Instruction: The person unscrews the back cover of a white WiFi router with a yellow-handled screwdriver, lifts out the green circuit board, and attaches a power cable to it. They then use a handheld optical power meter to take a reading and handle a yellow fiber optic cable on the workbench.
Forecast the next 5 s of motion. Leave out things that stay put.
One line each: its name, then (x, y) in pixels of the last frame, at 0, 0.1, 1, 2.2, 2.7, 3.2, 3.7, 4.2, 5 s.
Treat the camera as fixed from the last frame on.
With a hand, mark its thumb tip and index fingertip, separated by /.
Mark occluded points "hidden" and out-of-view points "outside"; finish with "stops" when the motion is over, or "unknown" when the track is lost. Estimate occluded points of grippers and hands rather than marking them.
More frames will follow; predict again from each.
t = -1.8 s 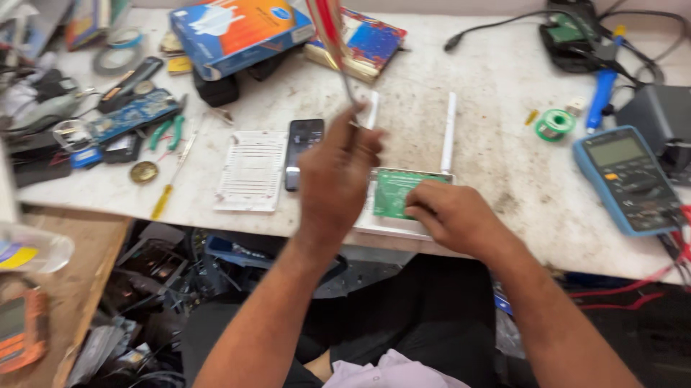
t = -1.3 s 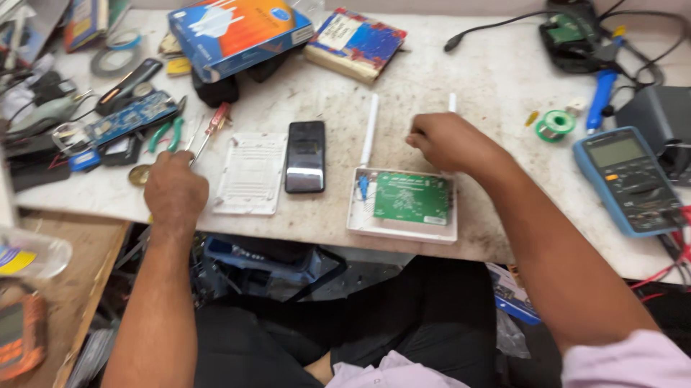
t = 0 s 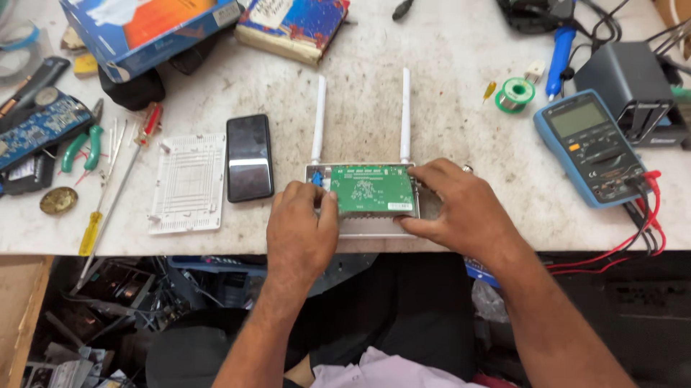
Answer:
green router circuit board: (371, 190) (371, 189) (353, 174) (358, 140) (357, 139) (348, 143) (347, 144) (350, 151) (357, 152)
blue fiber connector with thin white lead: (317, 179) (317, 179) hidden (324, 173) (325, 180) (323, 186) (321, 189) (318, 191) (350, 224)
left hand: (334, 196)/(325, 201) (333, 194)/(323, 202) (298, 176)/(317, 183) (316, 179)/(314, 173) (316, 180)/(312, 176) (314, 191)/(310, 181) (310, 190)/(298, 178) (309, 189)/(304, 175) (345, 224)/(335, 213)
right hand: (402, 219)/(408, 172) (401, 216)/(408, 172) (393, 211)/(399, 145) (386, 146)/(388, 122) (392, 140)/(389, 116) (398, 134)/(387, 124) (398, 135)/(387, 123) (382, 156)/(383, 136) (386, 151)/(390, 130)

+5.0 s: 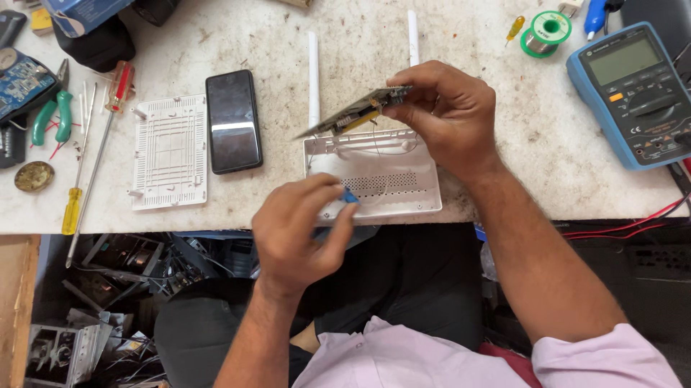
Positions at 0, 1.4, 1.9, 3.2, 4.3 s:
green router circuit board: (354, 112) (333, 208) (368, 232) (369, 230) (355, 199)
blue fiber connector with thin white lead: (348, 196) hidden (390, 72) (460, 262) hidden
left hand: (341, 196)/(328, 186) (338, 206)/(309, 167) (348, 247)/(350, 233) (350, 262)/(349, 239) (307, 193)/(306, 185)
right hand: (388, 110)/(391, 84) (367, 87)/(360, 81) (393, 106)/(389, 102) (428, 262)/(421, 252) (413, 264)/(412, 247)

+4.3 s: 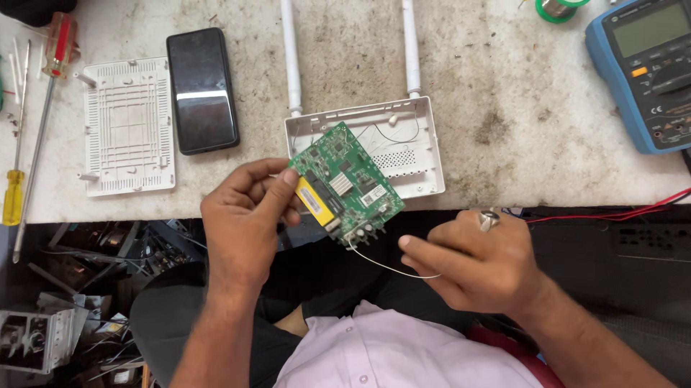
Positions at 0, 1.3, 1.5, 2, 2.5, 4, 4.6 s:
green router circuit board: (345, 183) (330, 135) stops
blue fiber connector with thin white lead: hidden (320, 248) (246, 245) hidden hidden (196, 185) (196, 185)
left hand: (292, 177)/(290, 166) (282, 212)/(305, 209) (228, 174)/(254, 179) (239, 180)/(240, 160) (243, 183)/(246, 139) (272, 187)/(260, 158) (261, 188)/(267, 158)
right hand: (409, 255)/(409, 239) (347, 273)/(356, 226) (348, 210)/(360, 173) (349, 192)/(355, 177) (346, 193)/(356, 178) (352, 198)/(377, 155) (355, 209)/(373, 140)

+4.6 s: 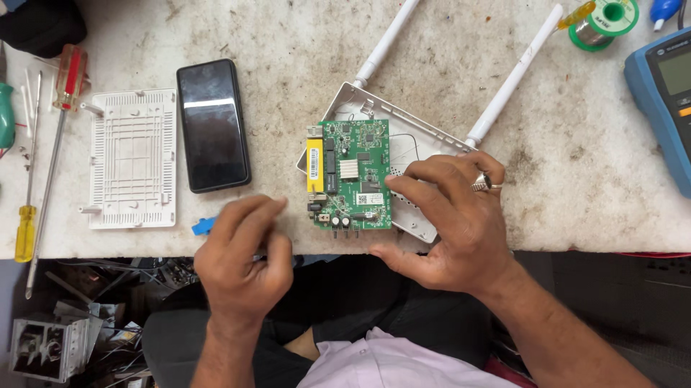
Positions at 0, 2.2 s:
left hand: (273, 227)/(280, 199) outside

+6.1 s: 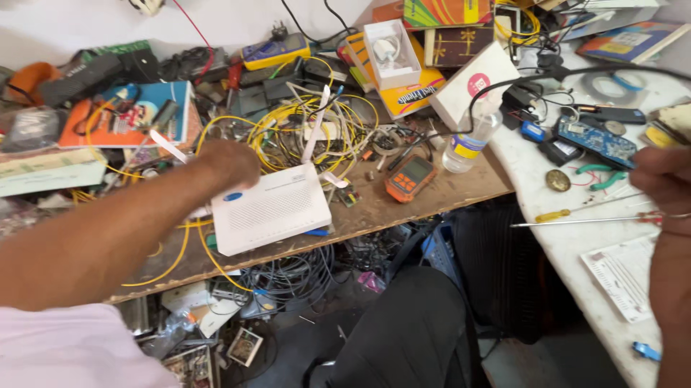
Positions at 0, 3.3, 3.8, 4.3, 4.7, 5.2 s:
black power adapter with cable: (572, 71) (256, 9) outside outside outside outside
left hand: (257, 184)/(231, 189) outside unknown

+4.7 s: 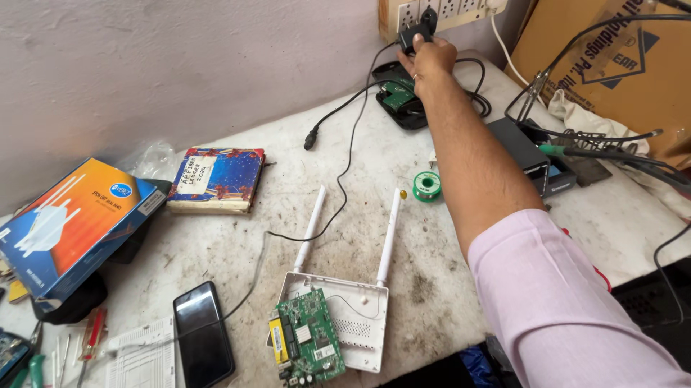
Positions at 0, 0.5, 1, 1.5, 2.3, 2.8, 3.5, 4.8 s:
black power adapter with cable: (343, 189) (337, 180) (339, 173) (228, 265) (255, 291) stops
left hand: (75, 208)/(77, 214) (112, 160)/(110, 168) (123, 209)/(127, 209) (231, 338)/(239, 333) (268, 375)/(268, 369) (274, 372)/(272, 369) outside/(298, 383) outside
right hand: (412, 20)/(408, 21) (408, 6)/(406, 18) unknown

